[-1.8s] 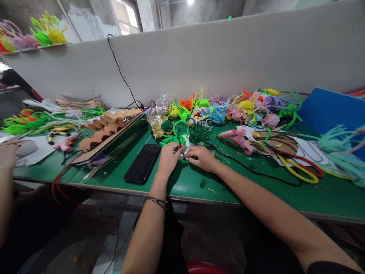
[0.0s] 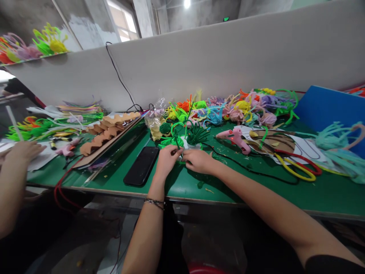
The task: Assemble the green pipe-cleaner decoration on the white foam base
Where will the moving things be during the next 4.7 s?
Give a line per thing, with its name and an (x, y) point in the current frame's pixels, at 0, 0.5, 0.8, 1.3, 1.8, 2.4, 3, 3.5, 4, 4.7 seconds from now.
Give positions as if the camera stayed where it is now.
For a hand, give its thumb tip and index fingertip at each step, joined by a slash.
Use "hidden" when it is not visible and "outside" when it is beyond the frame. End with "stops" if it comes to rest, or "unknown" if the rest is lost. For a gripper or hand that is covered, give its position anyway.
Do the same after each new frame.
dark green pipe-cleaner sprig: (177, 142) (174, 142) (170, 150) (180, 143) (176, 143) (177, 143) (180, 143) (181, 143) (182, 145) (185, 143)
left hand: (182, 150)/(179, 156) (183, 151)/(181, 154) (183, 152)/(183, 149) (185, 152)/(183, 150) (185, 152)/(183, 152) (184, 150)/(181, 145) (182, 149)/(185, 147) (181, 149)/(184, 148) (184, 150)/(184, 145) (186, 148)/(188, 154)
right hand: (186, 163)/(182, 164) (187, 161)/(181, 161) (188, 156)/(183, 158) (188, 157)/(182, 155) (188, 156)/(183, 155) (188, 157)/(184, 157) (188, 157)/(183, 157) (189, 158)/(183, 157) (188, 158)/(184, 158) (189, 158)/(186, 160)

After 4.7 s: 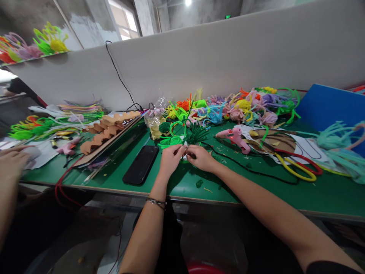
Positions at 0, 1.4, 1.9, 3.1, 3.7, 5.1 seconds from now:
dark green pipe-cleaner sprig: (184, 142) (182, 142) (179, 142) (173, 140) stops
left hand: (184, 147)/(187, 153) (183, 148)/(181, 150) (182, 147)/(179, 151) (181, 144)/(176, 148) stops

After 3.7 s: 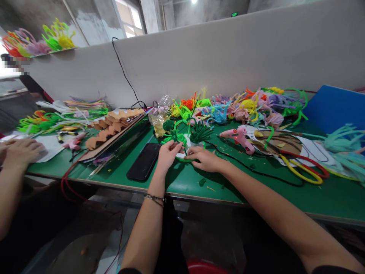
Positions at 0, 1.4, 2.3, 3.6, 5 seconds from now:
dark green pipe-cleaner sprig: (176, 138) (176, 139) (166, 144) (179, 140) (178, 140)
left hand: (185, 144)/(180, 147) (187, 147)/(182, 146) (179, 153)/(169, 136) (183, 140)/(180, 138) (179, 139)/(176, 139)
right hand: (192, 162)/(183, 161) (195, 153)/(189, 156) (196, 152)/(190, 155) (186, 157)/(185, 156) (186, 158)/(186, 159)

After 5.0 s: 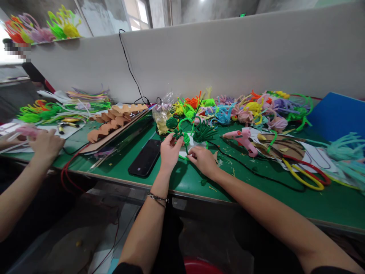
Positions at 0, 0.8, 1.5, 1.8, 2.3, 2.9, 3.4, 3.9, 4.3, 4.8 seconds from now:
left hand: (183, 137)/(181, 136) (184, 137)/(182, 137) (185, 140)/(183, 141) (185, 140)/(184, 141) (186, 140)/(184, 141) (188, 142)/(186, 141) (188, 141)/(185, 141) (189, 144)/(185, 139) (190, 146)/(190, 143) (189, 147)/(192, 143)
right hand: (188, 156)/(188, 158) (188, 156)/(187, 156) (189, 157)/(189, 160) (189, 158)/(189, 161) (189, 154)/(190, 158) (189, 156)/(192, 158) (189, 154)/(188, 155) (193, 152)/(189, 152) stops

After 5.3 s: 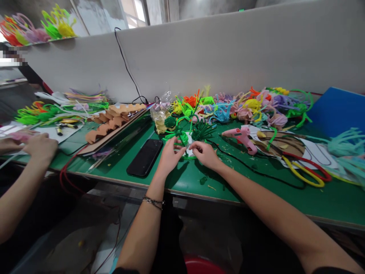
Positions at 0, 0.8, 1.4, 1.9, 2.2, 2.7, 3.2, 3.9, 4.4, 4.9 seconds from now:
dark green pipe-cleaner sprig: (179, 142) (183, 139) (187, 140) (190, 140) (191, 142) (192, 143) (187, 143) (183, 145) stops
left hand: (184, 148)/(182, 140) (186, 148)/(185, 148) (187, 149)/(190, 151) (188, 153)/(188, 158) (188, 154)/(187, 159) (189, 156)/(188, 161) (189, 155)/(186, 160) (187, 157)/(185, 164) (187, 156)/(185, 157) (188, 157)/(185, 152)
right hand: (194, 151)/(189, 151) (195, 150)/(189, 152) (190, 148)/(187, 145) (188, 146)/(189, 149) (189, 144)/(192, 147) (190, 143)/(193, 147) (190, 148)/(188, 142) (243, 171)/(236, 169) (248, 169)/(240, 169) (250, 172)/(242, 171)

